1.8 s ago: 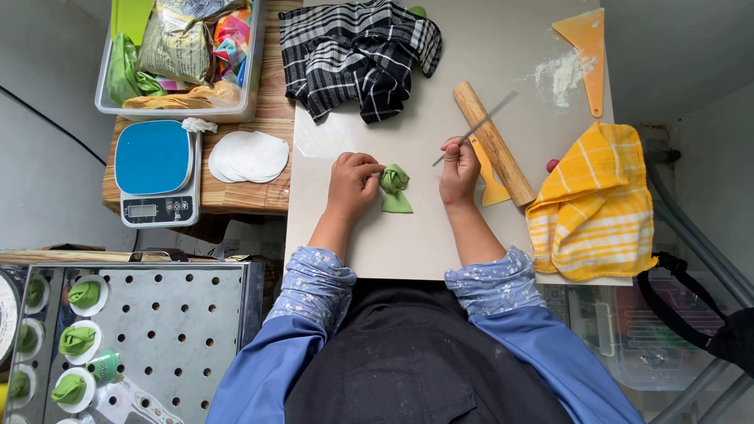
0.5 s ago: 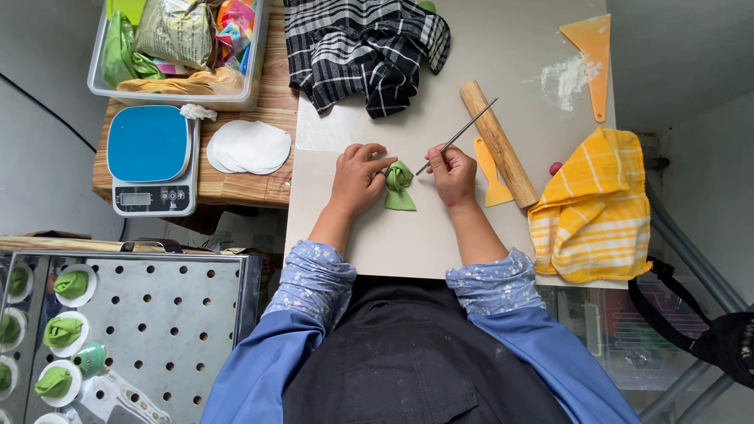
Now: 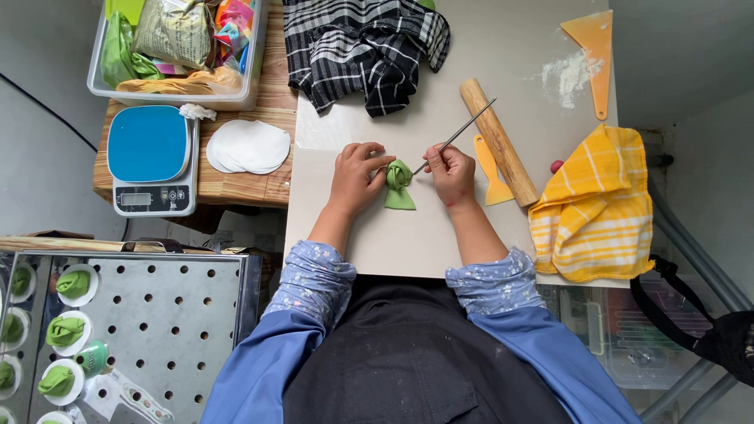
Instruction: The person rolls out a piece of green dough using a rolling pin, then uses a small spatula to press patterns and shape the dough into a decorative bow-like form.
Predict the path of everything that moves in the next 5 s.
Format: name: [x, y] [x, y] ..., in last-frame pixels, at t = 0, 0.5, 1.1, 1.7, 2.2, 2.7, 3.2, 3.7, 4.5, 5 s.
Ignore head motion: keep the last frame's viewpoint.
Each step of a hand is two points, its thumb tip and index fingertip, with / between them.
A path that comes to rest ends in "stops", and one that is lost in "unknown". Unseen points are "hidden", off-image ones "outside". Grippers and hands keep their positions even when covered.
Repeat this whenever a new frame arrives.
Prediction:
thin metal stick: [454, 137] [454, 139] [446, 148] [444, 147] [448, 150] [444, 147] stops

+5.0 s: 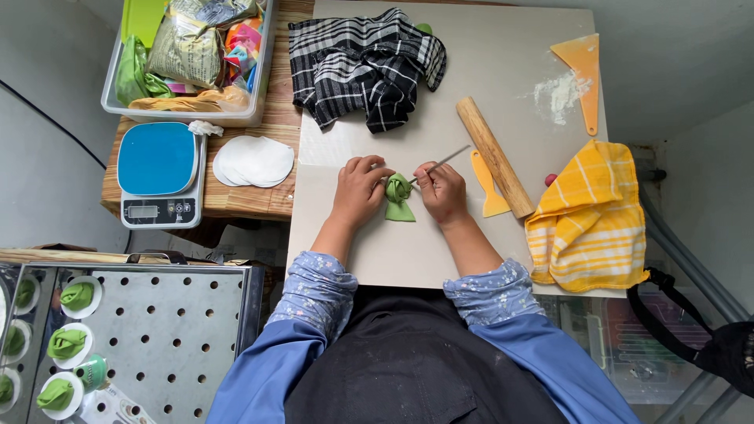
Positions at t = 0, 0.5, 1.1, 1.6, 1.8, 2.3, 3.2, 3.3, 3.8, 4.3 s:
thin metal stick: [438, 164] [437, 163] [438, 165] [439, 165] [438, 165] [439, 165] [432, 164] [432, 163] [429, 169] [448, 210]
left hand: [381, 183]/[392, 175] [379, 186]/[393, 175] [375, 183]/[387, 178] [374, 186]/[390, 177] [374, 185]/[389, 178] [373, 184]/[388, 178] [381, 213]/[371, 175] [383, 227]/[372, 189] [389, 233]/[387, 219] [389, 231]/[389, 219]
right hand: [418, 168]/[417, 177] [418, 168]/[417, 177] [418, 168]/[417, 177] [418, 168]/[417, 177] [418, 168]/[416, 177] [418, 168]/[416, 178] [416, 169]/[417, 178] [416, 169]/[418, 178] [412, 170]/[416, 178] [417, 203]/[418, 205]

